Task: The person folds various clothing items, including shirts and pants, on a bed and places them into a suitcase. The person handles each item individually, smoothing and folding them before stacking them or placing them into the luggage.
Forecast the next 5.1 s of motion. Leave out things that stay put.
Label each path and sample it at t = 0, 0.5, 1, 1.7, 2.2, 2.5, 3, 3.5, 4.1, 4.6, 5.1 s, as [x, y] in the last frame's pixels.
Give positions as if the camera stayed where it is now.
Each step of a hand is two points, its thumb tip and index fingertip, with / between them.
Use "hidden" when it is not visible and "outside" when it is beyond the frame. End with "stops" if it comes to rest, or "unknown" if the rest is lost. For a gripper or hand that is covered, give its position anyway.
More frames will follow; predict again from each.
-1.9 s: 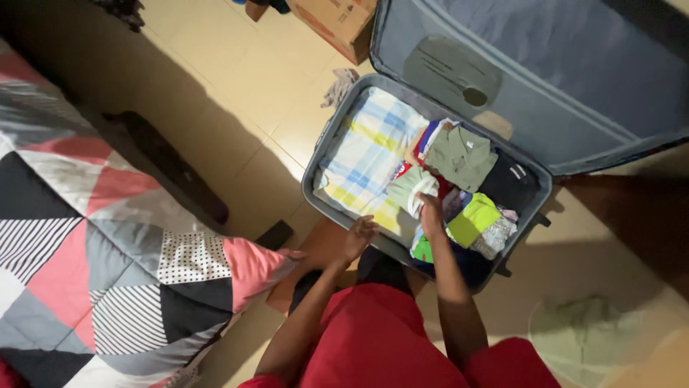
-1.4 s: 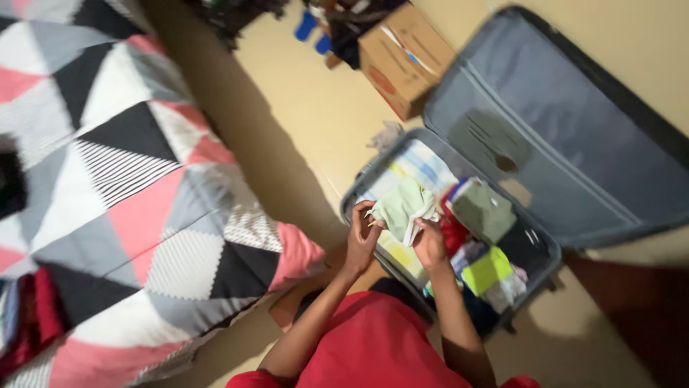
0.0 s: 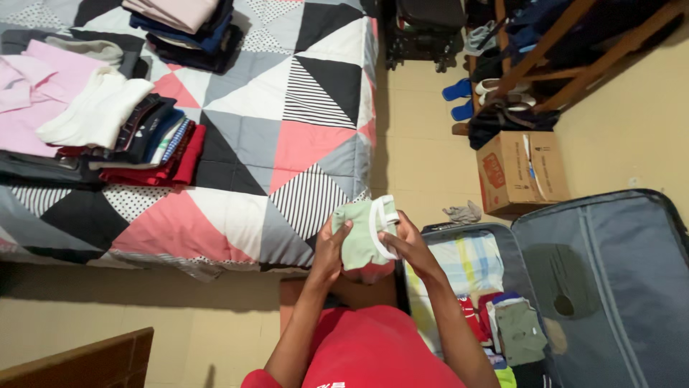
light green shirt with white trim: [364, 233] [312, 180] [315, 176] [322, 193] [311, 184] [311, 178] [98, 83] [110, 107] [101, 107] stops
left hand: [351, 222]/[354, 208] [292, 187]/[282, 169] [306, 158]/[290, 138] [312, 174]/[306, 166] [301, 183]/[281, 152] [296, 179]/[276, 148] [94, 106]/[34, 75] [115, 116]/[75, 100] [99, 141]/[42, 130] [267, 163]/[257, 142] [416, 226]/[417, 208]
right hand: [380, 234]/[378, 214] [330, 171]/[329, 158] [339, 194]/[338, 155] [330, 200]/[336, 180] [320, 194]/[325, 170] [323, 181]/[325, 161] [118, 69]/[89, 27] [118, 88]/[112, 73] [123, 119]/[96, 95] [288, 152]/[274, 128] [436, 223]/[433, 213]

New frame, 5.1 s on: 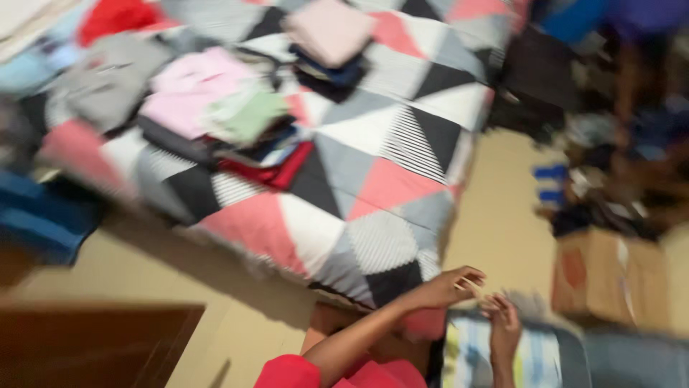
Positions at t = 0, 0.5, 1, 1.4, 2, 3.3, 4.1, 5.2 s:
red shirt with white print: hidden outside outside outside outside [476, 346] [395, 242] [392, 238]
left hand: [477, 295]/[482, 277] [490, 384]/[497, 376] outside outside outside [510, 356]/[513, 359] [392, 252]/[378, 222] [400, 252]/[402, 251]
right hand: [498, 299]/[496, 288] outside/[505, 384] outside outside outside outside [450, 273]/[456, 251] [444, 271]/[446, 253]

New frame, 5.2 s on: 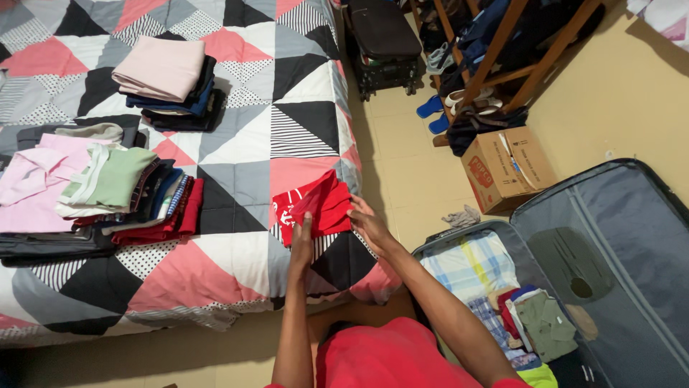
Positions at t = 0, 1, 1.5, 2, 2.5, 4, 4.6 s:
red shirt with white print: [314, 208] [299, 215] [278, 225] [286, 226] [307, 209] [304, 217] [299, 217]
left hand: [306, 215]/[313, 213] [263, 228]/[269, 208] [201, 254]/[195, 237] [228, 243]/[213, 226] [245, 222]/[228, 206] [238, 200]/[236, 200] [356, 210]/[341, 186]
right hand: [351, 211]/[348, 195] [285, 213]/[275, 188] [343, 192]/[353, 171] [339, 206]/[339, 202] [364, 189]/[365, 183] [365, 198]/[371, 188] [356, 198]/[355, 190]

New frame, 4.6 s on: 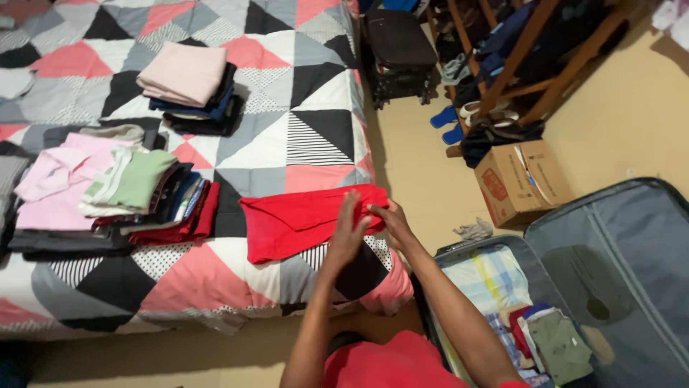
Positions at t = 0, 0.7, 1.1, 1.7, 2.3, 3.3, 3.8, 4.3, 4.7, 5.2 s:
red shirt with white print: [312, 221] [298, 218] [293, 219] [294, 218] [292, 218] [261, 214] [260, 214] [281, 211] [309, 216] [308, 217]
left hand: [369, 218]/[357, 194] [323, 213]/[314, 197] [314, 215]/[302, 198] [314, 224]/[294, 203] [332, 229]/[317, 203] [261, 251]/[264, 239] [232, 256]/[230, 245] [267, 232]/[234, 215] [280, 216]/[272, 205] [287, 221]/[273, 206]
right hand: [370, 206]/[370, 198] [349, 209]/[346, 193] [331, 225]/[327, 200] [324, 232]/[320, 206] [343, 212]/[337, 192] [260, 227]/[246, 210] [261, 255]/[248, 218] [308, 192]/[294, 195] [338, 204]/[337, 189] [333, 209]/[335, 200]

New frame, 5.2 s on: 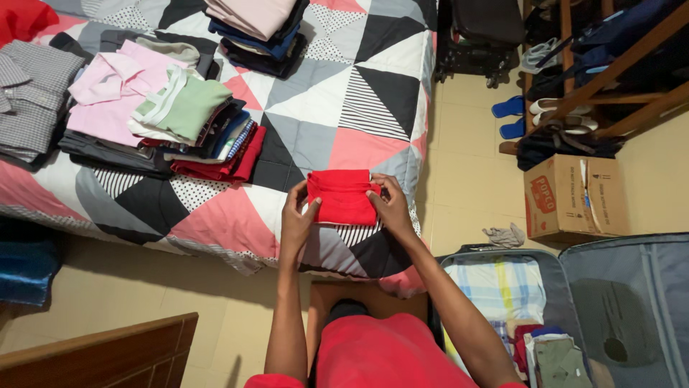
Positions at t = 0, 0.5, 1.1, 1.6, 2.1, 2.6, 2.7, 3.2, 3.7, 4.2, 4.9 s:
red shirt with white print: [342, 197] [346, 203] [337, 186] [330, 184] [306, 193] [310, 189] [310, 189] [314, 191] [333, 192] stops
left hand: [321, 198]/[310, 180] [323, 210]/[310, 182] [351, 226]/[341, 177] [330, 197]/[332, 173] [251, 216]/[236, 198] [318, 195]/[302, 172] [323, 191]/[301, 168] [356, 186]/[354, 158] [296, 192]/[285, 172] [274, 191]/[271, 167] [265, 175]/[264, 168]
right hand: [370, 194]/[373, 185] [368, 203]/[371, 183] [370, 212]/[364, 194] [367, 211]/[360, 193] [368, 212]/[362, 195] [344, 201]/[342, 182] [343, 205]/[341, 186] [401, 177]/[383, 168] [406, 190]/[415, 169] [393, 183]/[405, 166] [400, 169]/[401, 170]

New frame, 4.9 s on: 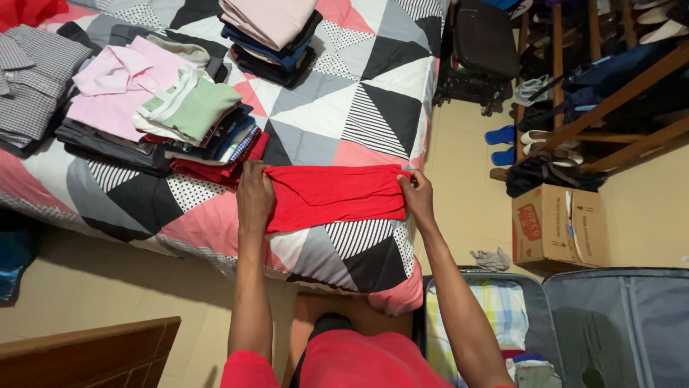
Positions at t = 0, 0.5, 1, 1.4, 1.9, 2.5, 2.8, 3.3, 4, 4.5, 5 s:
red shirt with white print: [334, 196] [335, 195] [334, 189] [331, 189] [315, 190] [311, 190] [312, 188] stops
left hand: [265, 174]/[265, 166] [268, 173]/[264, 168] [305, 172]/[302, 161] [382, 189]/[370, 168] [356, 188]/[354, 178] [354, 188]/[342, 176] [354, 190]/[335, 163] [361, 213]/[351, 176] [367, 197]/[342, 167] [349, 180]/[332, 153] [331, 180]/[320, 156]
right hand: [399, 176]/[399, 178] [391, 183]/[399, 170] [397, 185]/[406, 169] [386, 182]/[403, 156] [374, 184]/[375, 162] [357, 193]/[351, 169] [352, 194]/[350, 170] [366, 189]/[363, 166] [375, 185]/[371, 163] [367, 186]/[362, 170] [358, 189]/[355, 171]

